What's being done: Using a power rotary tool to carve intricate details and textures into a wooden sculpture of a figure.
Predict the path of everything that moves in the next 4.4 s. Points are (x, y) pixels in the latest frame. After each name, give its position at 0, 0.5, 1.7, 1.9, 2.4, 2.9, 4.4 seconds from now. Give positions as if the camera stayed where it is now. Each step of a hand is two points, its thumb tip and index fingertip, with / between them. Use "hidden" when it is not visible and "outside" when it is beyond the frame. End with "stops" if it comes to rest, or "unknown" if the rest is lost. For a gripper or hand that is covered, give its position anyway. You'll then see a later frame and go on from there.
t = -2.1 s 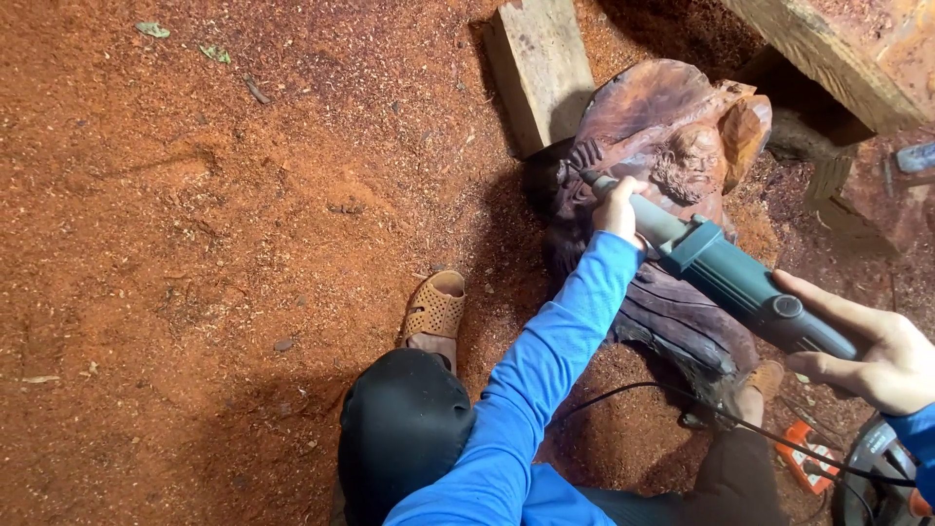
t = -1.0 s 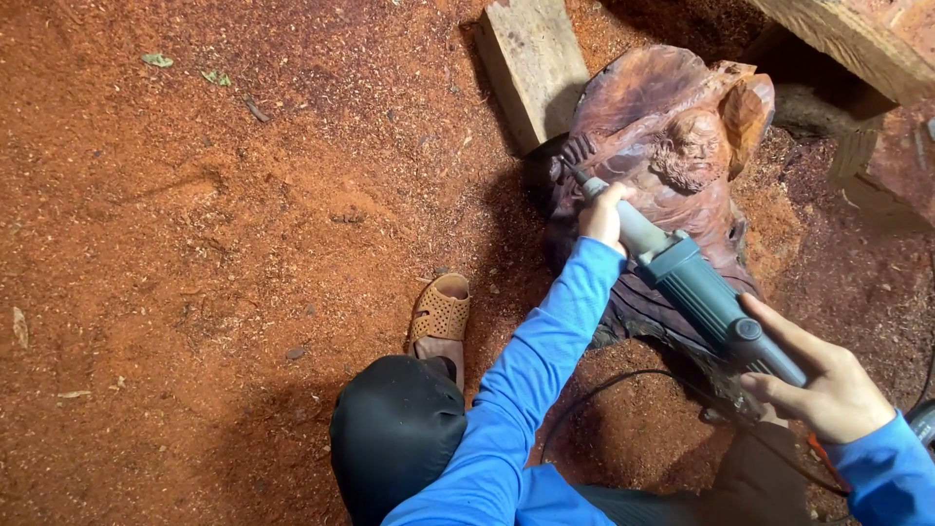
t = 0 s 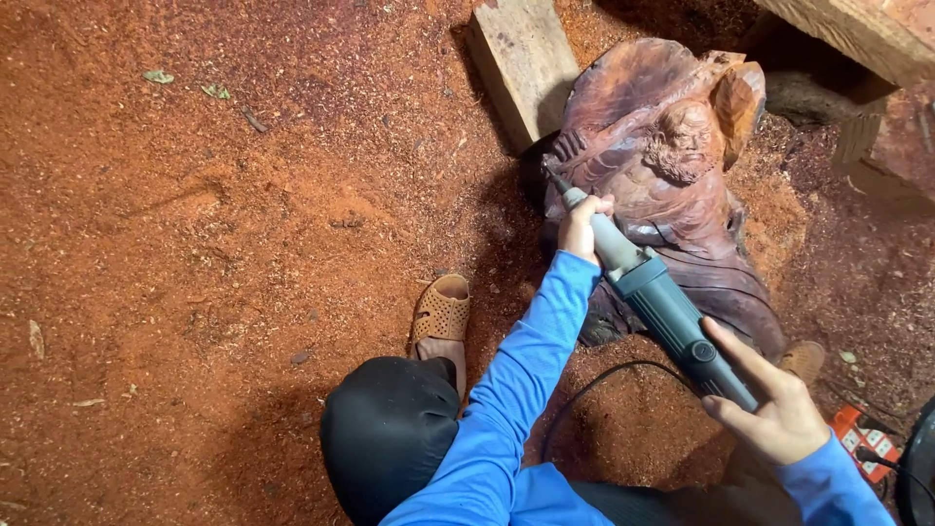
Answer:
teal and grey rotary carving tool: (649, 288) (645, 291) (648, 308) (647, 306) (645, 294) (646, 293) (636, 295)
left hand: (609, 203)/(606, 200) (600, 210)/(612, 195) (620, 217)/(626, 213) (629, 219)/(633, 207) (634, 208)/(631, 205) (632, 210)/(628, 206) (610, 216)/(625, 208)
right hand: (706, 402)/(708, 323) (711, 408)/(706, 329) (687, 423)/(703, 353) (678, 418)/(695, 351) (668, 396)/(694, 335) stops

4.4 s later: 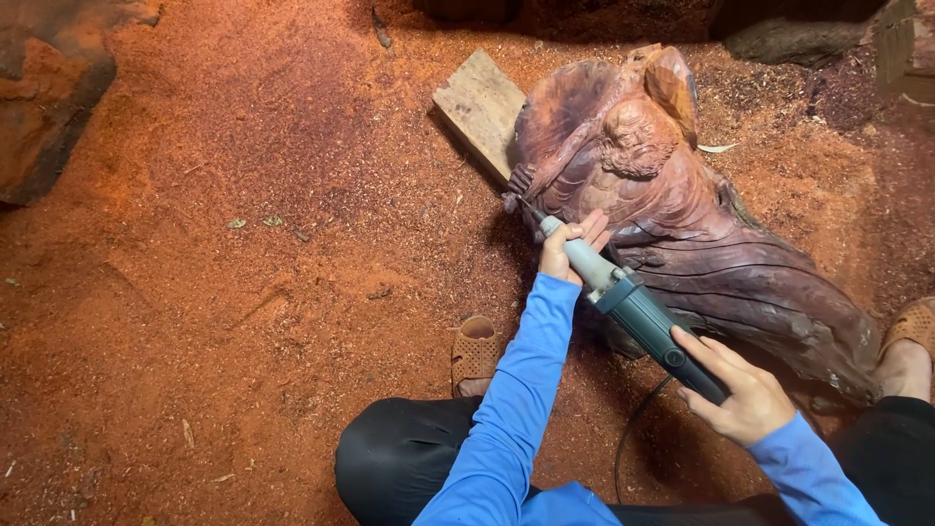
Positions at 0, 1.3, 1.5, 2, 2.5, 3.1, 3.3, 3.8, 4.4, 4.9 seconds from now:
left hand: (578, 230)/(598, 217) (578, 230)/(576, 233) (579, 228)/(597, 215) (578, 227)/(597, 215) (580, 229)/(582, 228) (581, 226)/(578, 231) (585, 225)/(583, 227) (586, 226)/(586, 225) (585, 225)/(591, 221) (592, 220)/(597, 219)

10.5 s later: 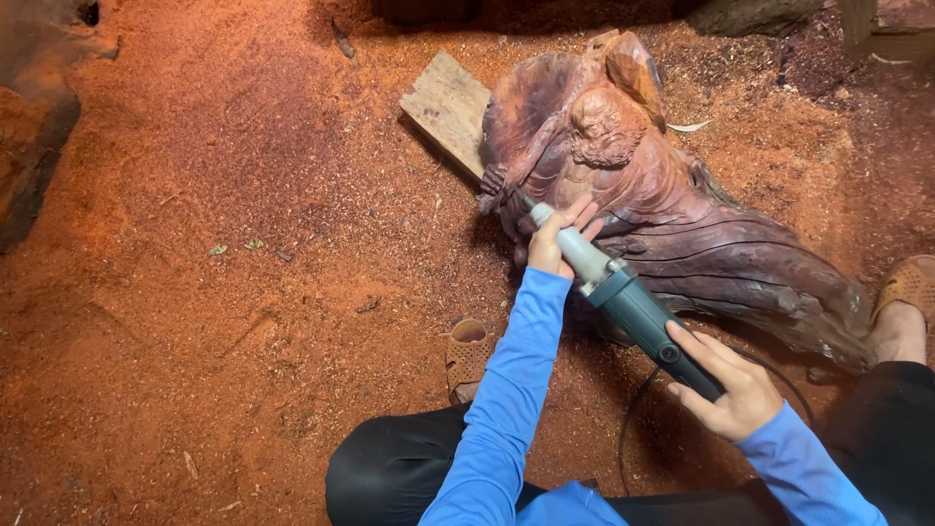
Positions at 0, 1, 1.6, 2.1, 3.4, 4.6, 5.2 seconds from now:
teal and grey rotary carving tool: (617, 291) (617, 253) (617, 252) (615, 257) (624, 394) (575, 316) (584, 316)
left hand: (572, 216)/(584, 205) (568, 190)/(570, 183) (569, 188)/(568, 186) (566, 192)/(567, 186) (607, 285)/(605, 290) (560, 241)/(560, 246) (564, 244)/(562, 249)
right hand: (674, 389)/(675, 328) (686, 343)/(680, 274) (685, 344)/(679, 275) (685, 346)/(677, 278) outside/(703, 455) (609, 424)/(622, 354) (620, 427)/(631, 352)

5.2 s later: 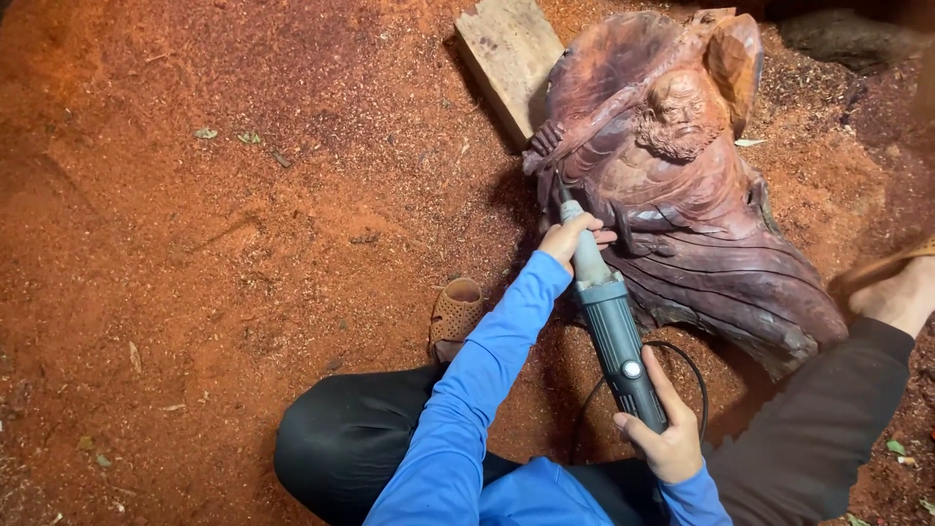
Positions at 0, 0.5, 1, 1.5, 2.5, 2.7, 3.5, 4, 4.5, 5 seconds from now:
teal and grey rotary carving tool: (605, 301) (605, 298) (611, 312) (613, 297) (622, 309) (625, 314) (630, 316) (631, 315) (628, 315) (624, 311)
left hand: (601, 223)/(595, 228) (600, 218)/(597, 224) (603, 230)/(607, 233) (599, 217)/(595, 226) (601, 232)/(606, 232) (601, 240)/(615, 237) (597, 244)/(616, 233) (599, 241)/(616, 233) (597, 242)/(612, 237) (596, 237)/(600, 236)
right hand: (620, 418)/(647, 348) (619, 415)/(648, 347) (632, 431)/(655, 363) (642, 415)/(660, 343) (662, 427)/(674, 352) (666, 431)/(678, 355) (679, 433)/(684, 354) (680, 432)/(687, 354) (679, 433)/(684, 356) (672, 428)/(680, 351)

